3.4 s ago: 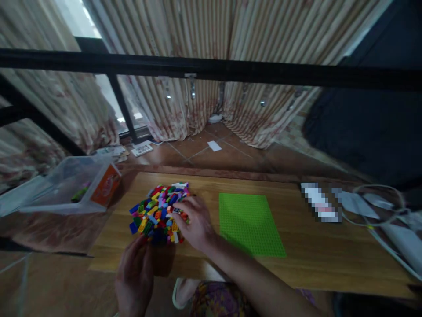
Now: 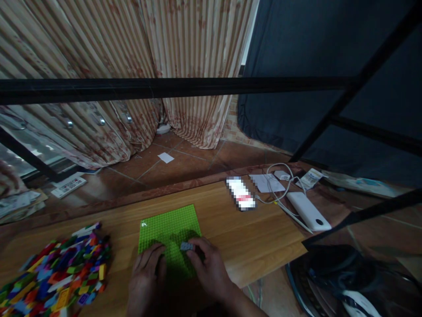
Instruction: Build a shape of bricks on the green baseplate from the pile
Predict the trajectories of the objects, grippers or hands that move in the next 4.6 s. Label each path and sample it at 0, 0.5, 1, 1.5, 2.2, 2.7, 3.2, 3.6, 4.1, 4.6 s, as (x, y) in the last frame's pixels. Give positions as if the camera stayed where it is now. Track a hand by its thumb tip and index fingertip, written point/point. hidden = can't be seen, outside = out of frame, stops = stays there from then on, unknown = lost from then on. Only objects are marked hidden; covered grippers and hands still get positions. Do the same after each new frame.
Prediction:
green baseplate: (169, 240) (169, 240) (169, 240) (173, 246) (173, 270) stops
gray brick: (187, 247) (174, 260) (124, 275) (116, 260) (102, 287) (100, 287) (97, 292) (97, 291) (113, 275) (100, 285)
left hand: (162, 257)/(166, 250) (162, 259)/(167, 251) (161, 264)/(163, 248) (155, 266)/(150, 245) (162, 292)/(169, 275) (162, 292)/(170, 274) (162, 292)/(170, 274) (164, 284)/(167, 255) (168, 276)/(171, 254) (164, 274)/(163, 251)
right hand: (190, 253)/(186, 248) (190, 253)/(187, 248) (179, 244)/(177, 238) (163, 239)/(164, 234) (167, 250)/(169, 243) (165, 254)/(166, 248) (166, 253)/(166, 249) (167, 252)/(166, 248) (168, 251)/(166, 249) (185, 262)/(186, 247)

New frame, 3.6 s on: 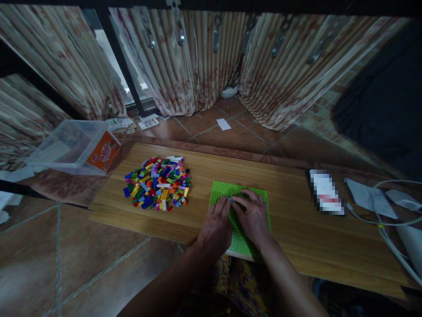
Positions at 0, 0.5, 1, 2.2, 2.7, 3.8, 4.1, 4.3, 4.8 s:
green baseplate: (239, 217) (239, 217) (240, 218) (234, 203) stops
gray brick: (229, 200) (232, 195) (239, 197) (239, 197) (237, 189) (228, 189) stops
left hand: (226, 222)/(232, 204) (228, 218)/(231, 204) (229, 216)/(231, 199) (214, 182)/(218, 178) (230, 190)/(227, 188) (224, 201)/(225, 187) (229, 203)/(225, 189) (230, 204)/(226, 190) (226, 205)/(224, 187)
right hand: (234, 202)/(231, 198) (233, 202)/(230, 199) (250, 217)/(250, 206) (244, 205)/(244, 194) (245, 204)/(244, 194) (244, 204)/(245, 194) (244, 205)/(245, 195) (245, 205)/(246, 195) (243, 198)/(243, 190)

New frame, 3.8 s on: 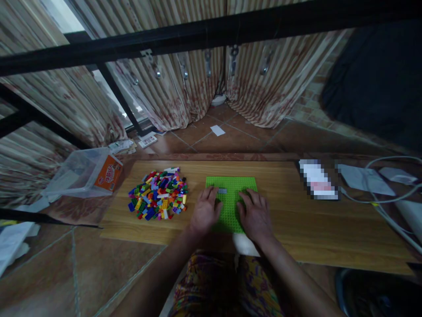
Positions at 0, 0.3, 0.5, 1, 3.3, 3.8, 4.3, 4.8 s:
small purple brick: hidden hidden hidden hidden (194, 200) (234, 190) (228, 192) (227, 191)
left hand: (220, 203)/(219, 190) (225, 205)/(221, 192) (226, 205)/(221, 192) (223, 207)/(218, 190) (223, 204)/(223, 198) (222, 206)/(225, 192) stops
right hand: (240, 203)/(240, 194) (240, 204)/(240, 195) (240, 204)/(241, 195) (237, 198)/(238, 190) (195, 203)/(196, 198) (234, 191)/(233, 188) (231, 193)/(229, 191) (231, 192)/(228, 190)

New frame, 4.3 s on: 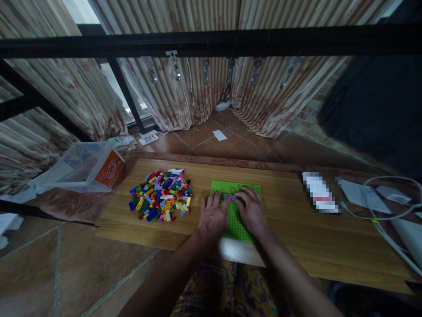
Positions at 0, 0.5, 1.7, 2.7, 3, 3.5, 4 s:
left hand: (226, 210)/(230, 196) (225, 210)/(231, 196) (219, 210)/(222, 194) (225, 195)/(228, 197) stops
right hand: (236, 198)/(234, 197) (236, 197)/(233, 196) (246, 188)/(240, 186) (245, 198)/(240, 199) (248, 203)/(242, 204) stops

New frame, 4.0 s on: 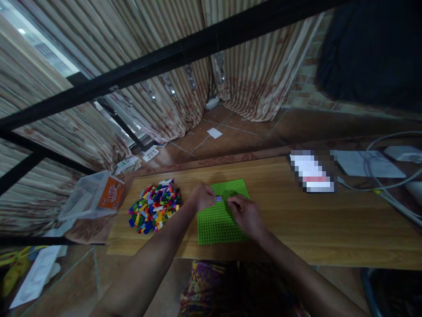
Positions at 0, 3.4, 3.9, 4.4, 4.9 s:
yellow brick: hidden (155, 209) (228, 192) (231, 191) (226, 191)
left hand: (213, 198)/(215, 199) (208, 228)/(213, 218) (203, 224)/(209, 217) stops
right hand: (230, 202)/(225, 204) (158, 210)/(157, 210) (232, 189)/(231, 188) (232, 194)/(231, 189) (227, 193)/(224, 192)

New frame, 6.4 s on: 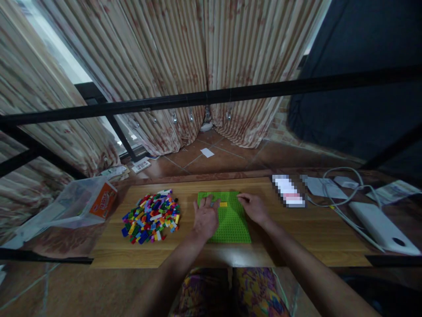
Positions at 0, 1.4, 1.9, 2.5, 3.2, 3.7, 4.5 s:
blue brick: hidden hidden hidden hidden hidden (153, 234) (186, 217)
left hand: (213, 212)/(219, 202) (230, 217)/(228, 205) (135, 253)/(136, 244) (143, 246)/(143, 241) (154, 237)/(149, 235) (155, 237)/(149, 234) (184, 222)/(187, 214)
right hand: (239, 198)/(234, 198) (228, 203)/(232, 207) (233, 227)/(234, 226) (235, 244)/(236, 241) (247, 237)/(245, 232) (246, 236)/(245, 230) (248, 228)/(245, 231)

